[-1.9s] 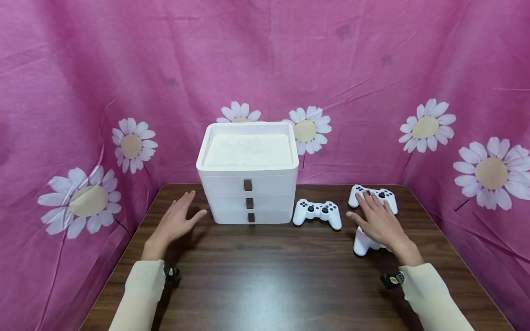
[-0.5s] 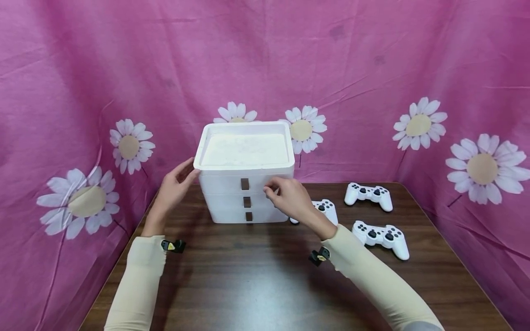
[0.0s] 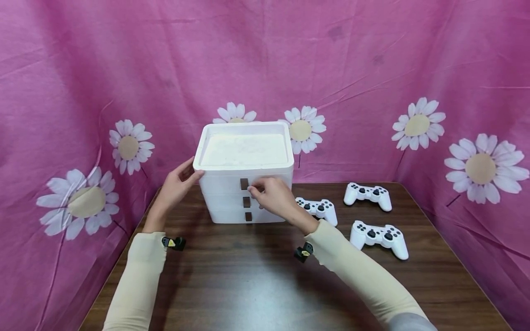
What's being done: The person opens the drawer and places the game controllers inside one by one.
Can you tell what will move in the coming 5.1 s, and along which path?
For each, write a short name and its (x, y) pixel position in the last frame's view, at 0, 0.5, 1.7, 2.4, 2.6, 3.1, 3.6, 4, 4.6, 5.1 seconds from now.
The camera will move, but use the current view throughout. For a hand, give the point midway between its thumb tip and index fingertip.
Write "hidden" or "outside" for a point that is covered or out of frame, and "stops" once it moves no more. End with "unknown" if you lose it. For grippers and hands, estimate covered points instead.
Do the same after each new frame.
white plastic drawer with brown tab: (244, 181) (244, 181) (244, 181) (244, 185) (243, 187) (243, 195) (242, 202) (241, 207) (241, 211) (240, 212)
right hand: (253, 191) (248, 191) (242, 186) (241, 191) (240, 195) (239, 206) (238, 218) (238, 226) (235, 237) (247, 240)

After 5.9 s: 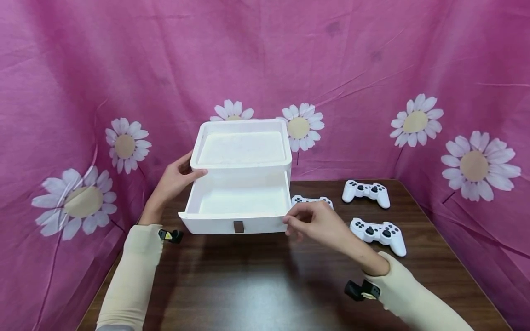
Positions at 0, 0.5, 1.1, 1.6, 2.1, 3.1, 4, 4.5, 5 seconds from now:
white game controller: (312, 201) (312, 201) (312, 201) (312, 201) (312, 206) (312, 206) (321, 193) (325, 178) (330, 166)
right hand: (289, 225) (314, 194) (317, 196) (319, 206) (323, 210) (321, 209) (330, 193) (335, 179) (340, 168)

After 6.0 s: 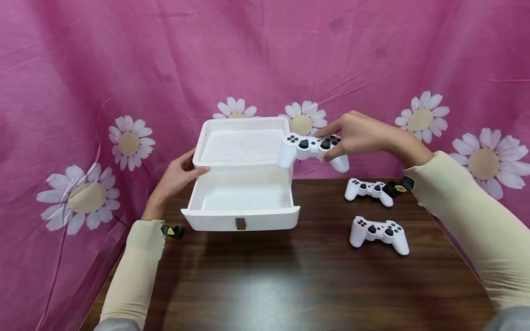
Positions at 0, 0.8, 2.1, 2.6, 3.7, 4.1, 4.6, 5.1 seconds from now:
white game controller: (313, 148) (270, 158) (240, 184) (244, 191) (247, 194) stops
right hand: (322, 148) (278, 160) (248, 186) (254, 195) (258, 188) (255, 191) (252, 235) (246, 246)

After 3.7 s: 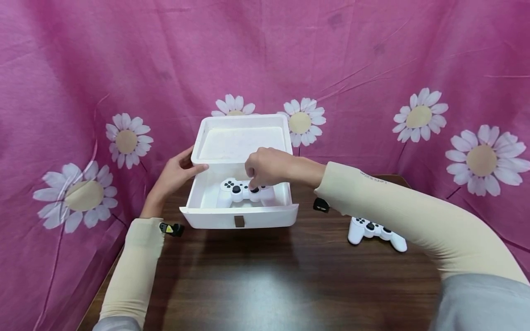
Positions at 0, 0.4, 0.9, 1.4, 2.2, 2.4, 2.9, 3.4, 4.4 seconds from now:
white plastic drawer with brown tab: (240, 207) (240, 207) (240, 207) (240, 207) (240, 207) (240, 207) (240, 207) (242, 201) (244, 180)
right hand: (256, 186) (253, 188) (251, 232) (245, 243) (236, 236) (236, 233) (240, 233) (242, 221) (243, 189)

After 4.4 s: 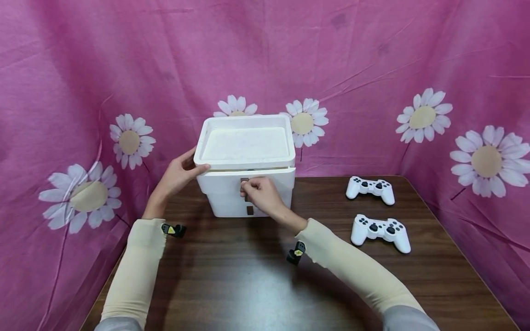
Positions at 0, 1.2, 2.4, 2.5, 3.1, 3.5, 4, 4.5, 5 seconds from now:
white plastic drawer with brown tab: (246, 200) (246, 200) (247, 195) (247, 195) (246, 196) (246, 199) (245, 206) (244, 210) (243, 215)
right hand: (245, 190) (246, 190) (248, 204) (248, 204) (247, 205) (247, 211) (245, 225) (244, 234) (242, 241)

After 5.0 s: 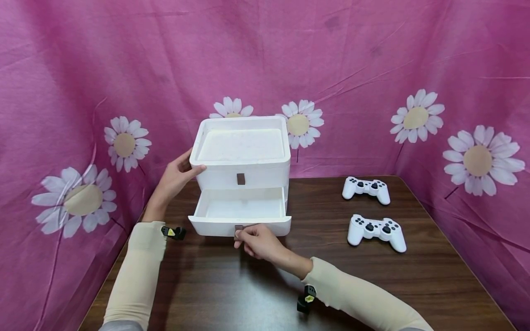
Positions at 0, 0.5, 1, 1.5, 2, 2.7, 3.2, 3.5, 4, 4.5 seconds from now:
right hand: (239, 243) (238, 251) (241, 253) (244, 254) (245, 254) (276, 247) (310, 223) (333, 211) (365, 208) (381, 213)

